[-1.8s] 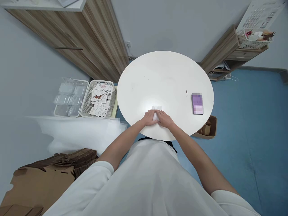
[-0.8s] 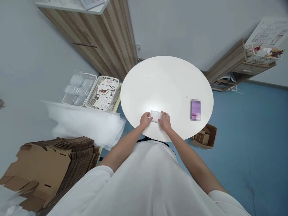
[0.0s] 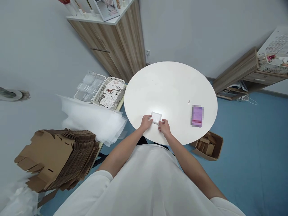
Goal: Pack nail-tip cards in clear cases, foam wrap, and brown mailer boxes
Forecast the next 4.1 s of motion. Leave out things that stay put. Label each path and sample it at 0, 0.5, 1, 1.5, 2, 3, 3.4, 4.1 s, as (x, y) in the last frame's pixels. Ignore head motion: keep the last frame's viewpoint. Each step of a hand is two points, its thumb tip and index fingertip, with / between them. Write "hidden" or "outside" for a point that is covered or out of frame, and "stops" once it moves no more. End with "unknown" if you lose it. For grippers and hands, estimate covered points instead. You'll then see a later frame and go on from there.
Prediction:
white foam-wrapped case: (156, 118) (150, 114) (133, 97) stops
brown cardboard mailer box: (45, 157) (45, 157) (45, 157) (45, 157) (45, 157) (55, 151) (66, 151) (52, 151)
left hand: (152, 119)/(151, 117) (146, 117)/(146, 115) (129, 101)/(130, 100) (129, 102)/(130, 98) (130, 110)/(129, 106) (53, 166)/(49, 167) (38, 184)/(39, 184) (45, 171)/(54, 163)
right hand: (160, 121)/(162, 120) (153, 117)/(155, 116) (136, 102)/(137, 100) (134, 102)/(137, 99) (141, 112)/(144, 109) (87, 140)/(86, 131) (68, 140)/(69, 138) (50, 148)/(62, 148)

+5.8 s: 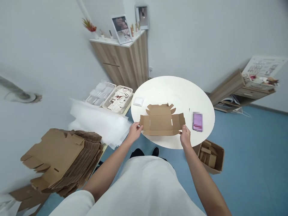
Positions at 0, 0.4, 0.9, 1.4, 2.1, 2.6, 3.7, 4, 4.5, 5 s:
brown cardboard mailer box: (161, 121) (166, 119) (164, 118) (165, 117) (166, 116) (163, 117) (160, 118) stops
left hand: (142, 126)/(144, 123) (148, 121)/(150, 119) (148, 120)/(148, 117) (152, 130)/(154, 128) (154, 126)/(160, 115) (155, 128)/(161, 115) (146, 122)/(146, 119) (151, 122)/(149, 119) (150, 121)/(149, 123) (150, 122)/(148, 123)
right hand: (184, 126)/(179, 128) (184, 131)/(182, 128) (179, 133)/(181, 130) (178, 117)/(180, 114) (176, 116)/(175, 113) (169, 123)/(174, 114) (164, 133)/(165, 120) (163, 133)/(165, 120) (162, 135)/(164, 120) (161, 136)/(164, 120)

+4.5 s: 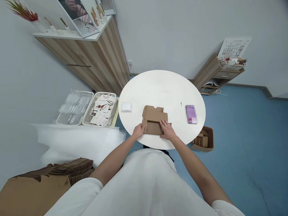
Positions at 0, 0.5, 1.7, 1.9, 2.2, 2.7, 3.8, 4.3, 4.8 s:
brown cardboard mailer box: (154, 121) (154, 122) (157, 122) (159, 122) (159, 121) (159, 121) (160, 119) (161, 114) (163, 113)
left hand: (145, 126)/(144, 128) (145, 126)/(143, 127) (149, 136)/(148, 119) (152, 136)/(150, 119) (152, 137)/(150, 120) (154, 137)/(152, 120) (151, 133)/(150, 126) (155, 130)/(155, 122) (143, 127)/(141, 123)
right hand: (161, 137)/(160, 121) (160, 138)/(159, 121) (176, 128)/(176, 125) (174, 128)/(171, 127) (173, 127)/(171, 125) (167, 128)/(168, 128) (171, 129)/(170, 127) unknown

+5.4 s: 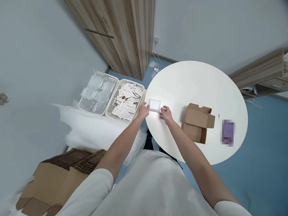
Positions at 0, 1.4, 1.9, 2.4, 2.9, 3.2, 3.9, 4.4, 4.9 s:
white foam-wrapped case: (154, 105) (217, 142) (216, 145) (245, 157) (245, 157) (245, 157) (245, 157) hidden hidden
brown cardboard mailer box: (197, 123) (197, 123) (197, 123) (197, 123) (197, 124) (199, 120) (198, 127) (199, 131) (195, 132)
right hand: (161, 108)/(163, 106) (200, 137)/(201, 127) (196, 137)/(195, 130) (206, 139)/(204, 132) (219, 122)/(210, 117) (223, 123)/(214, 117) (222, 125)/(210, 123) (212, 136)/(207, 128) (210, 138)/(210, 130)

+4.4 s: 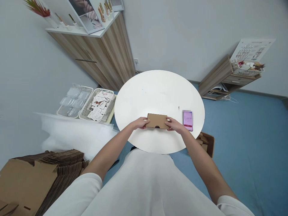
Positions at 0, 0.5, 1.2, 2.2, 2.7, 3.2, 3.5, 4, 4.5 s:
left hand: (151, 120)/(150, 122) (150, 125)/(147, 122) (148, 129)/(148, 122) (150, 126)/(149, 123) (150, 120)/(150, 115) (150, 121)/(151, 116) (150, 119)/(151, 116) (150, 121)/(149, 117) (148, 129)/(148, 123)
right hand: (165, 123)/(165, 118) (168, 126)/(171, 120) (166, 132)/(166, 125) (169, 126)/(168, 120) (169, 117)/(167, 121) unknown

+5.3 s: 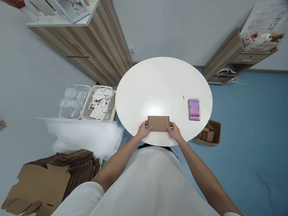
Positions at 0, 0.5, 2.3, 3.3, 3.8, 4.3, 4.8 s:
brown cardboard mailer box: (158, 123) (162, 124) (215, 131) (215, 131) hidden hidden hidden
left hand: (152, 127)/(148, 121) (147, 129)/(144, 123) (254, 141)/(245, 131) (141, 139)/(139, 134) (124, 152)/(121, 145) (95, 126)/(96, 123) (97, 116)/(99, 114)
right hand: (167, 128)/(169, 122) (164, 132)/(168, 127) (256, 153)/(255, 151) (152, 133)/(151, 130) (135, 133)/(134, 130) (109, 120)/(108, 118) (104, 115)/(103, 115)

